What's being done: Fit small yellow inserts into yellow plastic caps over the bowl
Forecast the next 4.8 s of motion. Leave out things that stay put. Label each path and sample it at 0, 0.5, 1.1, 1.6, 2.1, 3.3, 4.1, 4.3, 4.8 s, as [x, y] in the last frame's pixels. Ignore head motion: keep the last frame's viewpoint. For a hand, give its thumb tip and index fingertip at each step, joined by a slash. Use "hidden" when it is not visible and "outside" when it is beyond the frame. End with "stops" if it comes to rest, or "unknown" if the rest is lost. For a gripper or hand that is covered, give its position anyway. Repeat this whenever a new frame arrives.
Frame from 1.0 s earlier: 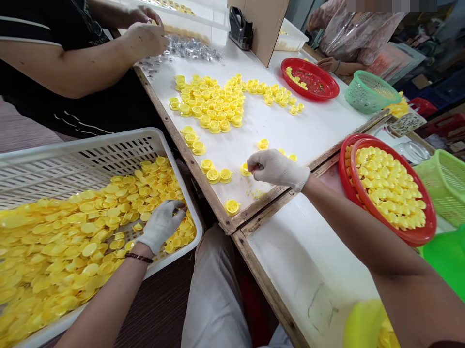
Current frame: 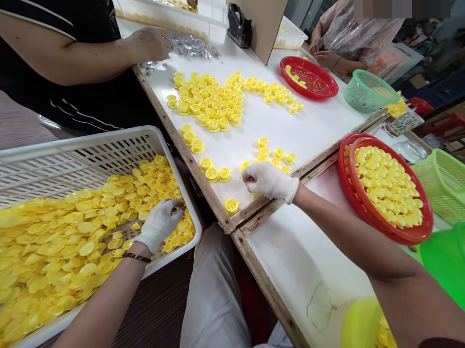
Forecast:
yellow plastic cap: [244, 167] [247, 168] [239, 159] stops
right hand: [254, 183]/[248, 186] [258, 168]/[251, 173] [247, 173]/[243, 177] [245, 156]/[240, 157] [254, 173]/[256, 176] [251, 161]/[251, 163] [278, 174]/[272, 178] [274, 172]/[271, 175] [268, 176]/[268, 177]

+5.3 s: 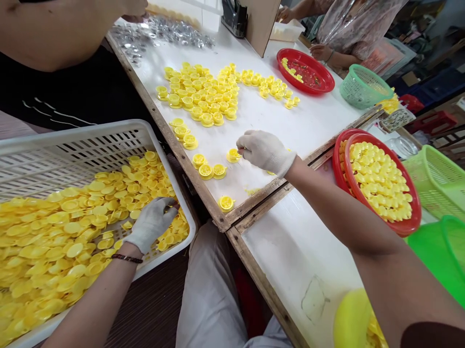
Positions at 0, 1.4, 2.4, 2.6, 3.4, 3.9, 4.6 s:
right hand: [243, 152]/[243, 153] [249, 189]/[248, 179] [249, 171]/[247, 174] [249, 175]/[246, 178] [242, 152]/[238, 157] [238, 165]/[237, 169] [247, 173]/[250, 172]

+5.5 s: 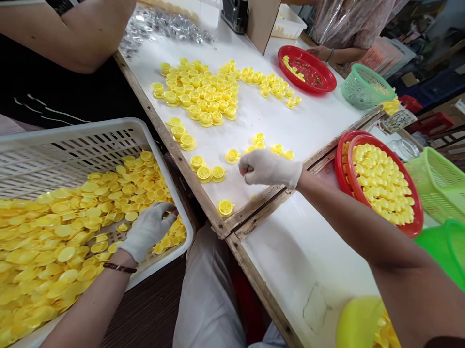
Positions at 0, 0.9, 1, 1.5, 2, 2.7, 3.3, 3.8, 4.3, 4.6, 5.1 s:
left hand: [175, 212]/[174, 210] [176, 213]/[176, 212] [176, 214]/[176, 212] [176, 214]/[177, 211] [175, 214]/[176, 212] [176, 215]/[177, 214] [165, 202]/[166, 198] [232, 192]/[231, 172] unknown
right hand: [250, 178]/[244, 179] [252, 197]/[251, 193] [255, 194]/[254, 194] [243, 161]/[244, 163] [251, 190]/[250, 194] [228, 198]/[217, 208] [237, 156]/[229, 156] [365, 212]/[354, 187] outside/[410, 345] outside outside/[359, 342]

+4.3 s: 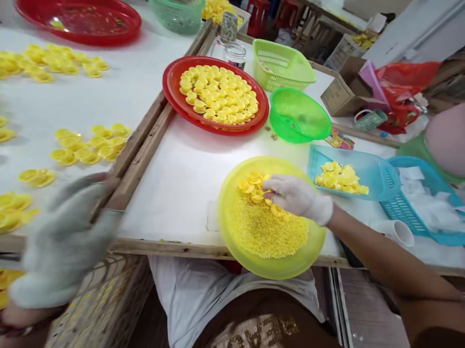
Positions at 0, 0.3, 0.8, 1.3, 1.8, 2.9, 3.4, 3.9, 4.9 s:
yellow plastic cap: hidden hidden hidden [253, 209] [266, 219] [258, 221] [88, 181] stops
right hand: [265, 193]/[263, 194] [271, 201]/[267, 205] [249, 226]/[244, 218] [294, 197]/[296, 213] [327, 177]/[311, 195] [288, 223]/[281, 230] [278, 226]/[272, 232] [257, 240]/[258, 238] [312, 168]/[298, 184]

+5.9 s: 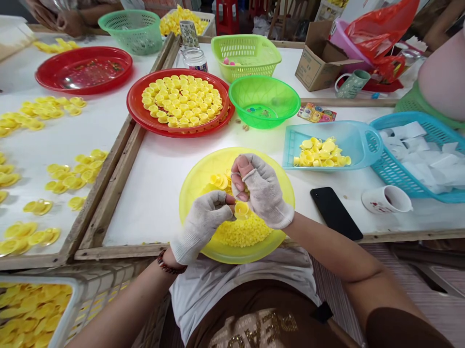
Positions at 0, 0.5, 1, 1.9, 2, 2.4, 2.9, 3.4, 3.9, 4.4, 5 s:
yellow plastic cap: [242, 210] [237, 207] [233, 203] [209, 197] [195, 197] [137, 206] [48, 221] stops
yellow plastic cap: hidden hidden hidden hidden hidden hidden hidden [216, 185] [230, 201] [232, 205] [217, 207]
left hand: [234, 211]/[235, 203] [228, 205]/[228, 200] [230, 210]/[228, 193] [200, 208]/[196, 193] [186, 207]/[180, 194] unknown
right hand: [238, 157]/[236, 173] [243, 169]/[244, 181] [233, 197]/[232, 201] [225, 205]/[224, 211] [224, 214]/[223, 218] [221, 230]/[226, 227] [225, 202]/[230, 208] [240, 166]/[243, 177] [238, 157]/[240, 174] [233, 150]/[235, 170] [225, 205]/[233, 206]

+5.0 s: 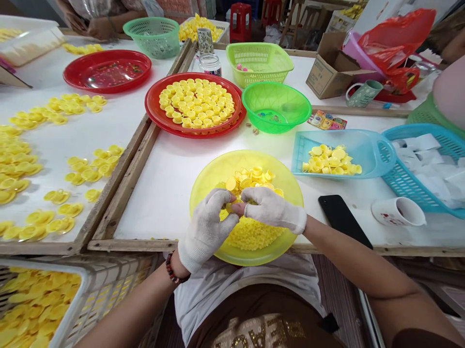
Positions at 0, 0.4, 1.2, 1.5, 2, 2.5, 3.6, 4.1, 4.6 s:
yellow plastic cap: [230, 206] [201, 199] [103, 197] [70, 196] stops
left hand: [233, 209]/[232, 203] [212, 203]/[209, 190] unknown
right hand: [237, 205]/[244, 207] [246, 212]/[252, 220] [233, 223]/[232, 226] [228, 231]/[231, 227] [248, 178]/[253, 191] [247, 154]/[249, 172] [246, 193]/[248, 196] [245, 193]/[246, 198] [247, 191]/[245, 189]

